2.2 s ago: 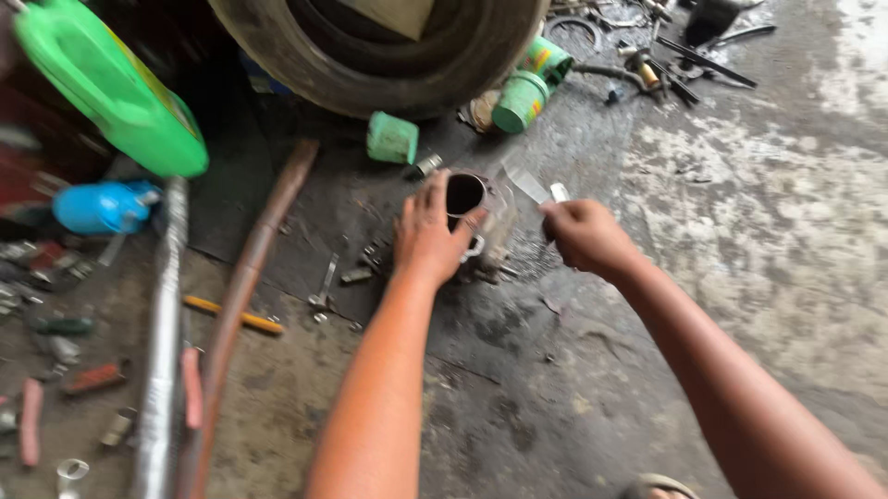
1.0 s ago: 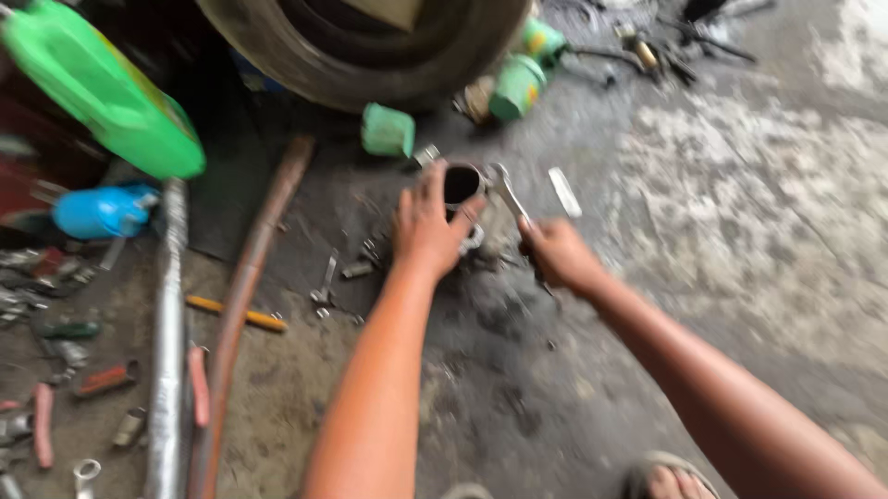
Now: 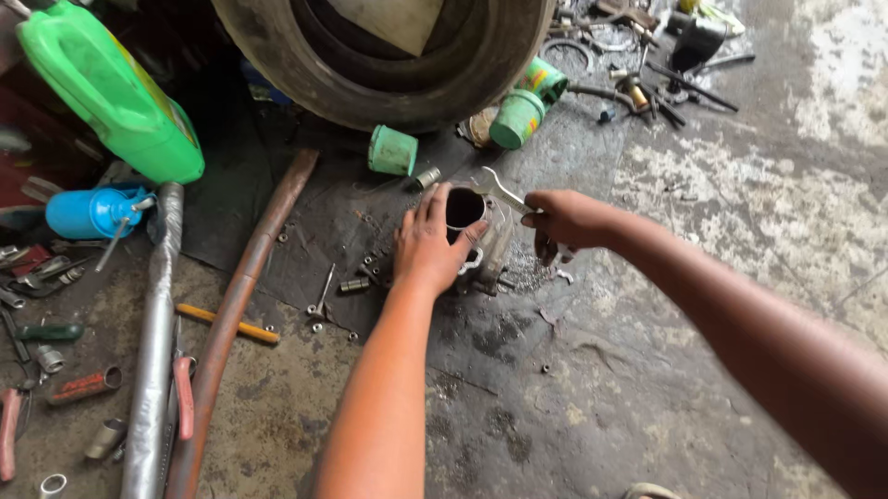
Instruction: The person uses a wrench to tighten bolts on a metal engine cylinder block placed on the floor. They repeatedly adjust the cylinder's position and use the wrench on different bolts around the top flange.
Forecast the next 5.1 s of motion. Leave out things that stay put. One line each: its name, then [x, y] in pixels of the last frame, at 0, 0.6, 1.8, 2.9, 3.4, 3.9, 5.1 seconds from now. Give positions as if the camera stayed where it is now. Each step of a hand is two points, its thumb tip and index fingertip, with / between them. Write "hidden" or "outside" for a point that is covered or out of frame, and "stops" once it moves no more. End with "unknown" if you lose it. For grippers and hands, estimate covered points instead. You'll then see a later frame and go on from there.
silver open-ended wrench: [529, 211] [550, 210] [533, 184] [527, 170] [525, 168] [534, 173] [630, 259]
right hand: [525, 225]/[531, 233] [557, 198]/[550, 201] [532, 191]/[535, 195] [523, 184]/[534, 188] [521, 183]/[535, 196] [531, 176]/[538, 186] [492, 199]/[486, 193]

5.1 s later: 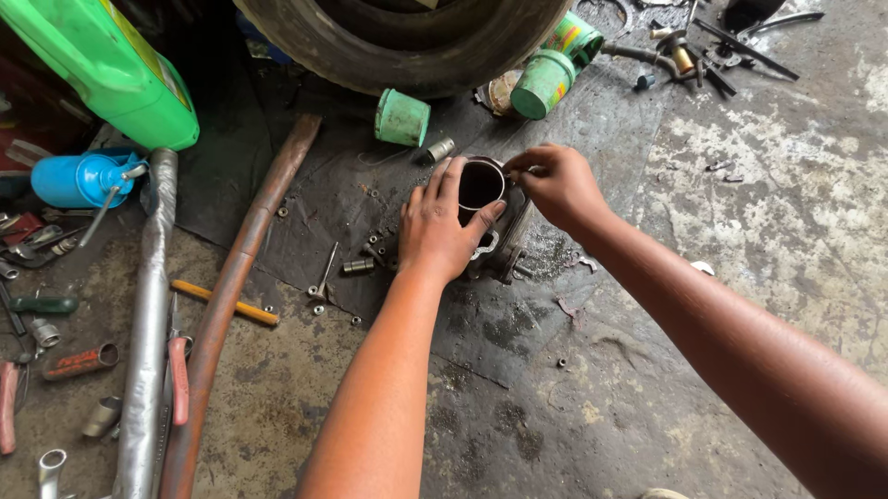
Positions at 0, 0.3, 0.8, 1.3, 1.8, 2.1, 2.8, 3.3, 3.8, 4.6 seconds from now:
left hand: [501, 206]/[458, 156] [500, 205]/[459, 156] [507, 209]/[440, 145] [438, 175]/[454, 135] [452, 160]/[471, 155] [448, 168]/[463, 164] [457, 178]/[471, 167] [449, 175]/[472, 163] [477, 159]/[461, 156] [476, 158]/[462, 166]
right hand: [517, 176]/[510, 168] [504, 168]/[513, 165] [485, 158]/[492, 154] [470, 145]/[478, 138] [533, 185]/[518, 170] [528, 183]/[514, 165] [529, 186]/[514, 171] [529, 188]/[515, 177] [537, 208]/[523, 191] [526, 225]/[522, 192]

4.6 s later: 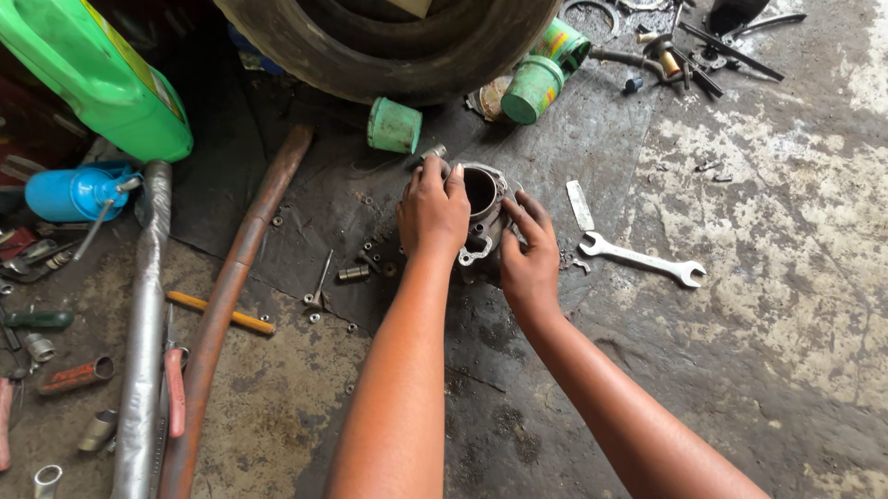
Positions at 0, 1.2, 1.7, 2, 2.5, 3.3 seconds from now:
right hand: [510, 232]/[504, 200] [503, 229]/[495, 200] [496, 214]/[494, 212] [495, 214]/[501, 221] [492, 214]/[499, 218] [491, 240]/[487, 224]

